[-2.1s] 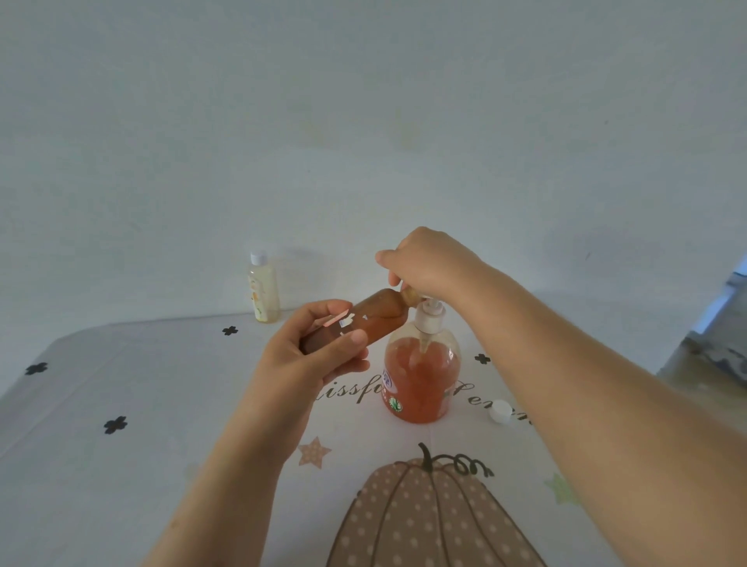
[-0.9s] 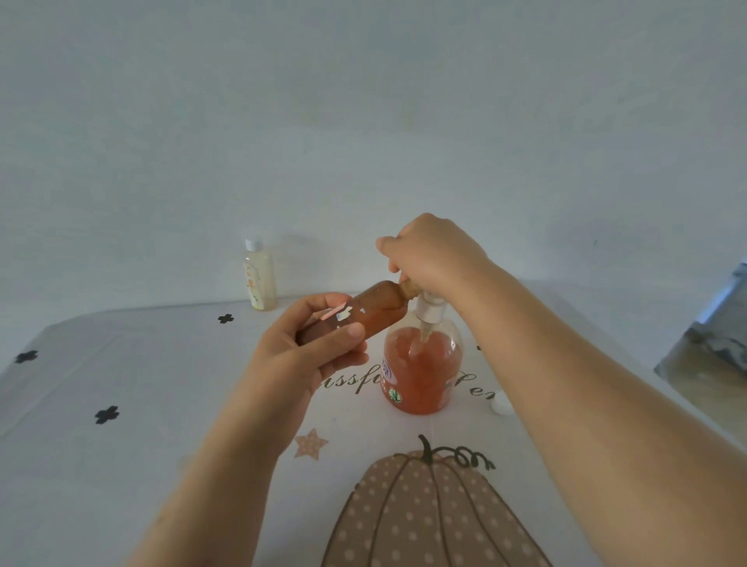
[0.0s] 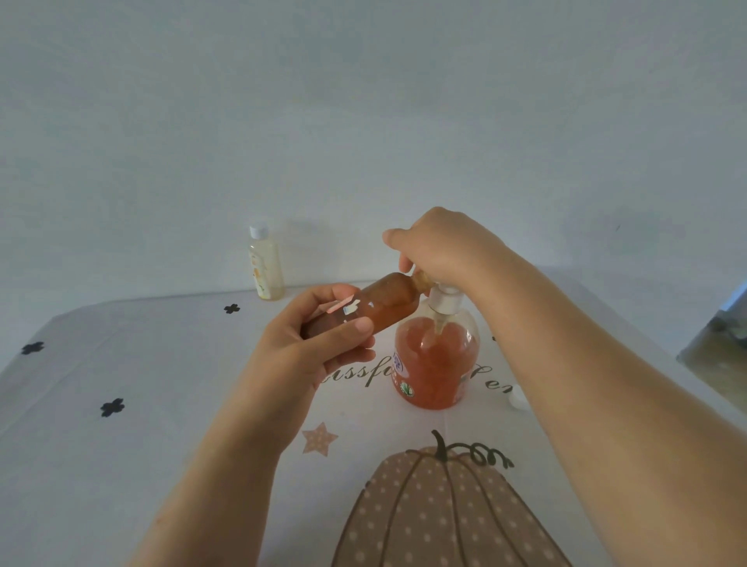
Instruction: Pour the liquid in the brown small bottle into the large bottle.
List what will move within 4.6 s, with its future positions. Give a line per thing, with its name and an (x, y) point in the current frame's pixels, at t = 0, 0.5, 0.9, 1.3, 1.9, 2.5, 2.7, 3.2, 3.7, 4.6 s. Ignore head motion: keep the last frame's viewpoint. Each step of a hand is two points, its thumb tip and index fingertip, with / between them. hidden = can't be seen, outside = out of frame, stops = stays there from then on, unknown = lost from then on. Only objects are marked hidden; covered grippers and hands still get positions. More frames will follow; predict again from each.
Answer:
left hand: (367, 332)/(361, 301) (367, 331)/(360, 298) (368, 322)/(363, 295) (368, 327)/(364, 300) (367, 333)/(362, 302) (366, 324)/(360, 293) (367, 326)/(363, 297) (366, 330)/(360, 301) (367, 330)/(360, 299) (379, 333)/(378, 302)
right hand: (393, 234)/(402, 262) (394, 238)/(403, 262) (402, 224)/(412, 252) (389, 228)/(403, 261) (384, 237)/(399, 268) (402, 212)/(422, 247) (399, 219)/(410, 253) (387, 240)/(399, 266) (395, 231)/(406, 258) (394, 230)/(405, 259)

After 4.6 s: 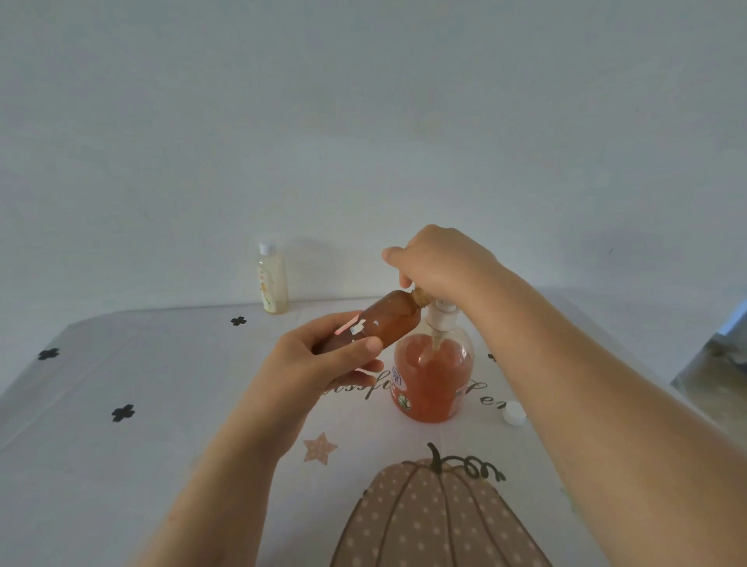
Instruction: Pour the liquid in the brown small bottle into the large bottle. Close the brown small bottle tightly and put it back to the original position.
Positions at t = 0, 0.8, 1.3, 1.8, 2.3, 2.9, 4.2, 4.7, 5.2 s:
small brown bottle: (373, 324) (372, 325) (376, 326) (376, 331) (377, 330) (376, 329) (377, 330) (387, 362) (432, 417)
white cap of the brown bottle: (514, 413) (514, 413) (514, 413) (514, 413) (514, 413) (514, 413) (514, 413) (514, 413) (504, 395)
left hand: (379, 348)/(379, 318) (389, 357)/(380, 316) (395, 360)/(383, 317) (387, 366)/(381, 328) (394, 364)/(384, 323) (390, 357)/(383, 320) (389, 357)/(382, 319) (401, 393)/(389, 348) (450, 446)/(425, 396)
right hand: (395, 251)/(405, 278) (395, 253)/(404, 278) (391, 252)/(403, 278) (390, 262)/(401, 290) (394, 251)/(404, 276) (395, 257)/(405, 283) (423, 217)/(413, 241) (501, 276)/(489, 279) (509, 414)/(494, 385)

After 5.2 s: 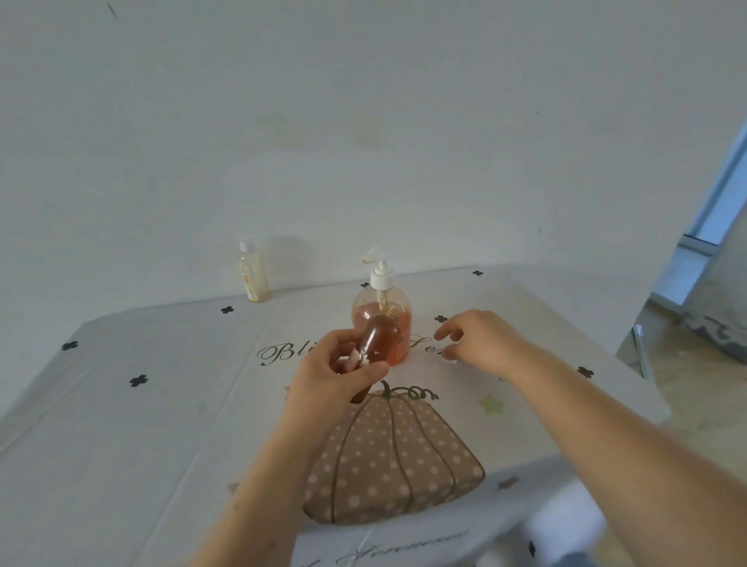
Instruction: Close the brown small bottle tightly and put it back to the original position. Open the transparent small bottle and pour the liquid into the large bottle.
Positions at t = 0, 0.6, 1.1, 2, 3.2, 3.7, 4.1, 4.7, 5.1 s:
small brown bottle: (372, 348) (367, 344) (368, 351) (361, 351) (271, 310) (284, 274) (284, 273) (278, 271) (281, 265)
white cap of the brown bottle: (430, 333) (405, 302) (398, 323) (392, 326) hidden hidden hidden hidden hidden
white cap of the transparent bottle: (246, 247) (246, 247) (246, 247) (246, 247) (246, 247) (244, 246) (250, 246) (244, 247) (273, 262)
left hand: (386, 366)/(368, 335) (381, 369)/(368, 336) (373, 376)/(369, 341) (365, 377)/(358, 340) (277, 330)/(261, 305) (246, 293)/(242, 269) (259, 274)/(239, 264) (254, 274)/(232, 270) (277, 294)/(261, 270)
right hand: (444, 354)/(434, 336) (409, 309)/(399, 292) (377, 306)/(402, 330) (377, 303)/(389, 332) (273, 269)/(281, 279) (282, 245)/(287, 241) (275, 235)/(287, 238) (265, 221)/(280, 234) (267, 231)/(292, 271)

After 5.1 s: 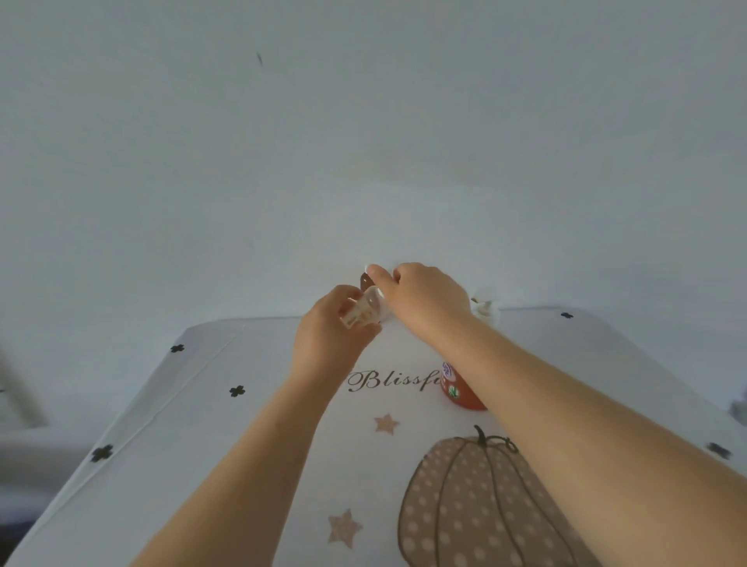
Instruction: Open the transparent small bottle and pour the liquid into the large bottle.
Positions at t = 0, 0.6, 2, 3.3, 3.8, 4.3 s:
small transparent bottle: (363, 311) (413, 367) (432, 377) (431, 322) (429, 312) (425, 316)
white cap of the transparent bottle: (375, 292) (453, 338) (546, 384) (542, 400) stops
left hand: (379, 325)/(365, 300) (432, 375)/(431, 347) (463, 368)/(447, 374) (457, 327)/(436, 301) (436, 333)/(428, 303) (432, 326)/(426, 312)
right hand: (376, 262)/(396, 303) (447, 335)/(445, 333) (543, 386)/(537, 374) (482, 288)/(477, 283) (479, 243)/(480, 262) (462, 273)/(459, 281)

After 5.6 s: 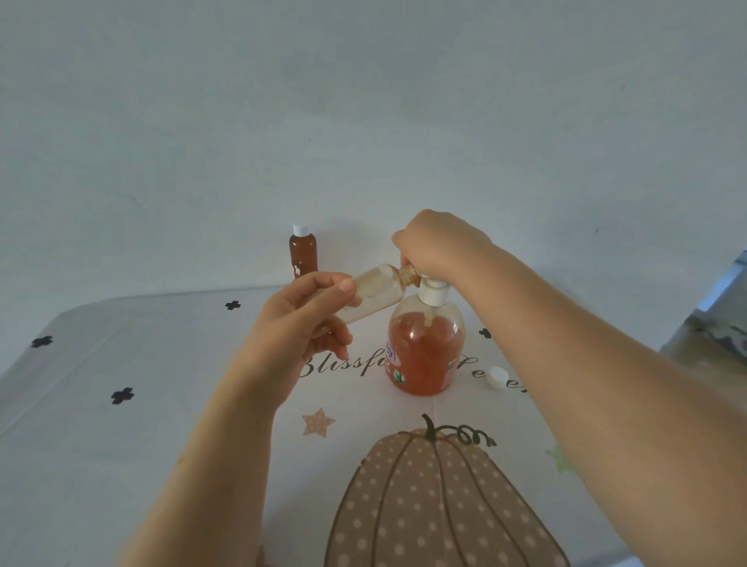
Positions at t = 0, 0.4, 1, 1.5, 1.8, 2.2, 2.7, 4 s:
left hand: (353, 289)/(358, 290) (352, 289)/(358, 290) (351, 289)/(358, 287) (346, 287)/(350, 286) (347, 283)/(351, 282) (346, 284)/(354, 283) (342, 285)/(351, 288) (342, 280)/(344, 282)
right hand: (413, 251)/(401, 265) (411, 244)/(402, 260) (408, 225)/(405, 240) (409, 242)/(402, 251) (412, 233)/(406, 245) (407, 230)/(401, 246) (403, 244)/(396, 257) (399, 231)/(400, 252)

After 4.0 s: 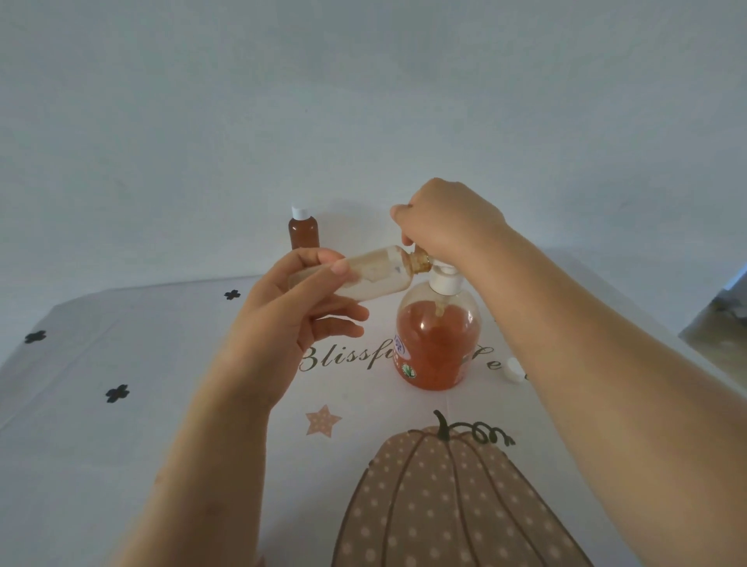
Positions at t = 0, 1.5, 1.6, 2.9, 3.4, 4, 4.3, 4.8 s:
left hand: (343, 267)/(347, 269) (357, 282)/(351, 271) (358, 283)/(353, 266) (364, 285)/(366, 273) (359, 289)/(361, 281) (357, 282)/(360, 268) (350, 280)/(359, 268) (349, 281)/(359, 276)
right hand: (408, 211)/(408, 234) (402, 192)/(412, 223) (402, 186)/(420, 215) (399, 182)/(410, 213) (403, 204)/(407, 231) (412, 190)/(412, 215) (404, 198)/(406, 217) (408, 219)/(404, 235)

